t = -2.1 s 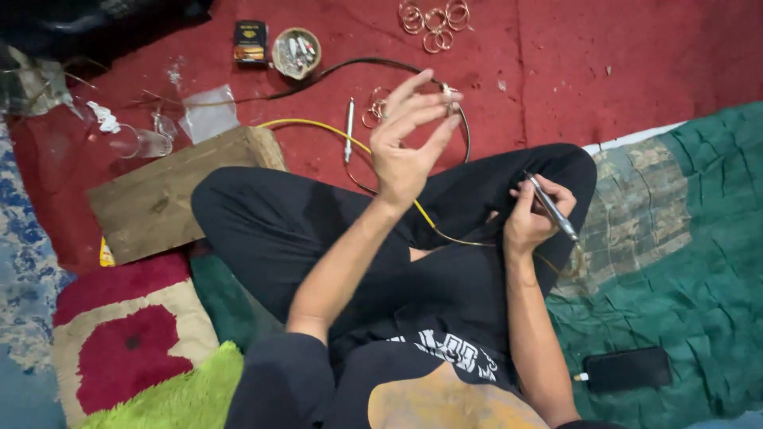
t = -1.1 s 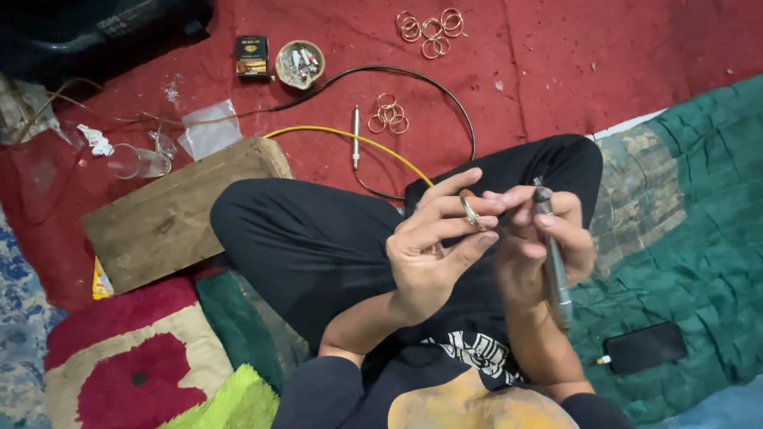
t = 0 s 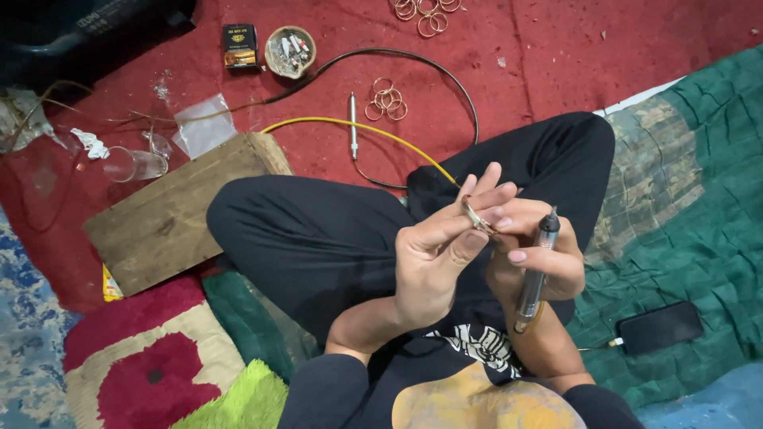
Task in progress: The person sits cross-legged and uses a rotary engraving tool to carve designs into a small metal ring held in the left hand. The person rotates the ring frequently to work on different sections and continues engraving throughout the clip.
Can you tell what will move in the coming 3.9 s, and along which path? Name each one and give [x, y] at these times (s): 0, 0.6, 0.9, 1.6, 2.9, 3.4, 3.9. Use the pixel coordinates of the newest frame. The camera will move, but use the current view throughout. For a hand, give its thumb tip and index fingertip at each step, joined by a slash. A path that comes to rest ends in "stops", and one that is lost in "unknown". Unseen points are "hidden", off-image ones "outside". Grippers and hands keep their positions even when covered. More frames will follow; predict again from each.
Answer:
silver rotary engraving tool with yellow cable: [536, 269] [576, 252] [619, 215] [610, 207] [606, 322] [580, 311] [575, 310]
left hand: [482, 235]/[504, 213] [490, 243]/[503, 231] [491, 244]/[501, 228] [495, 236]/[506, 221] [506, 232]/[509, 226] [495, 232]/[504, 216] [497, 232]/[502, 215]
right hand: [499, 251]/[511, 253] [560, 235]/[587, 202] [623, 204]/[596, 181] [561, 197]/[588, 191] [535, 289]/[597, 294] [514, 277]/[567, 287] [514, 271]/[562, 282]

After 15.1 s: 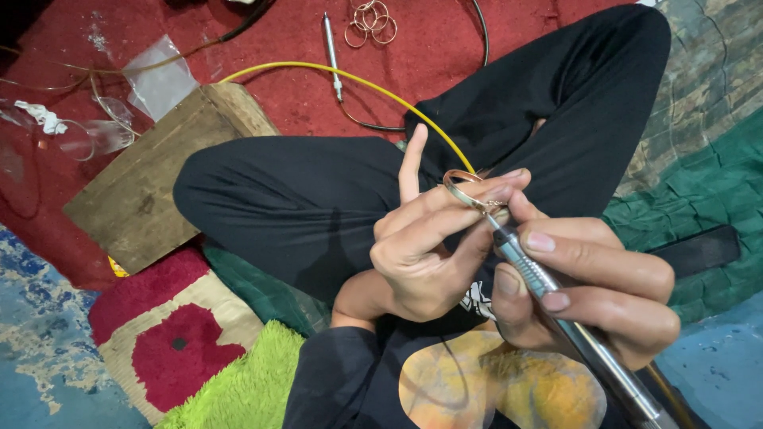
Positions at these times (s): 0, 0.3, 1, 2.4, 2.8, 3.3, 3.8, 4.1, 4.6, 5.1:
silver rotary engraving tool with yellow cable: [578, 324] [578, 324] [573, 329] [565, 328] [573, 327] [572, 328] [571, 327] [577, 324] [589, 322] [604, 310]
right hand: [508, 276]/[566, 297] [509, 273]/[567, 297] [503, 275]/[558, 298] [500, 282]/[559, 305] [507, 276]/[564, 302] [508, 278]/[563, 301] [507, 277]/[560, 301] [510, 275]/[567, 302] [517, 270]/[576, 295] [525, 269]/[592, 284]

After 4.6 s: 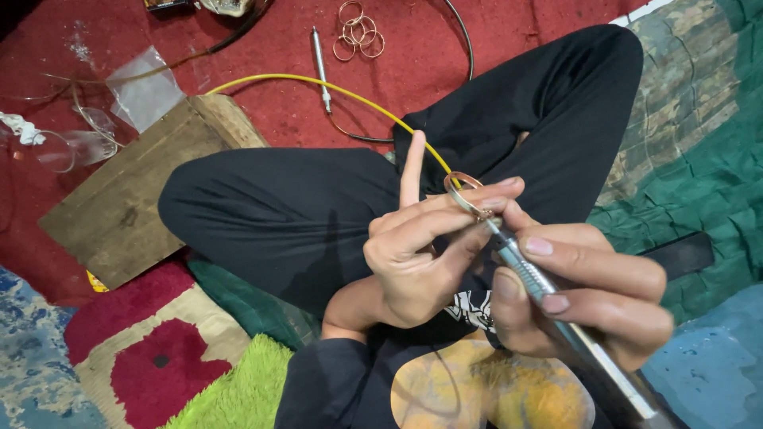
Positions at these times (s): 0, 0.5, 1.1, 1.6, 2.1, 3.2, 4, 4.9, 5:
small gold metal ring: [466, 194] [467, 194] [461, 197] [460, 195] [461, 195] [465, 188] [483, 188] [493, 182] [493, 184]
silver rotary engraving tool with yellow cable: [577, 327] [591, 315] [571, 315] [570, 315] [567, 317] [575, 329] [610, 316] [624, 294] [625, 293]
left hand: [494, 224]/[504, 209] [494, 221]/[500, 212] [497, 219]/[500, 204] [493, 220]/[501, 210] [493, 221]/[501, 206] [480, 222]/[500, 212] [506, 222]/[515, 205] [493, 208]/[509, 191] [494, 212]/[508, 195]
right hand: [507, 277]/[565, 301] [515, 276]/[579, 289] [505, 273]/[559, 290] [503, 274]/[559, 293] [501, 274]/[555, 293] [504, 278]/[557, 297] [539, 270]/[602, 289] [557, 241]/[612, 255] [557, 243]/[615, 255]

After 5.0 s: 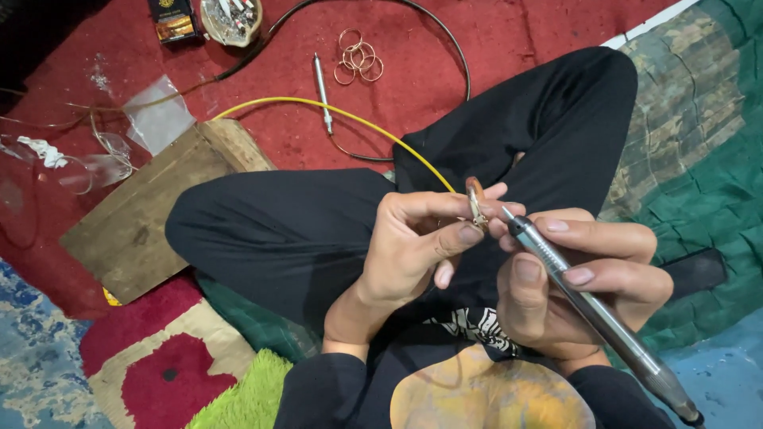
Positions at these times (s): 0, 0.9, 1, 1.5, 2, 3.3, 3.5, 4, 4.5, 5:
small gold metal ring: [476, 204] [467, 213] [465, 215] [475, 199] [494, 226] [460, 250] [440, 240] [427, 236] [431, 233] [432, 232]
silver rotary engraving tool with yellow cable: [600, 315] [573, 324] [570, 325] [611, 309] [590, 248] [539, 286] [570, 240] [595, 211] [590, 209] [593, 358]
left hand: [477, 231]/[492, 214] [482, 241]/[489, 227] [481, 244]/[487, 232] [489, 243]/[495, 189] [477, 271]/[508, 203] [479, 279]/[482, 243] [467, 270]/[459, 235] [455, 256]/[455, 249] [458, 255]/[460, 251] [459, 258]/[466, 242]
right hand: [533, 264]/[591, 276] [510, 273]/[572, 295] [508, 277]/[567, 299] [563, 257]/[615, 276] [569, 235]/[589, 213] [488, 257]/[527, 259] [544, 211]/[587, 170] [592, 204]/[578, 145] [571, 207]/[583, 183] [493, 314]/[578, 331]

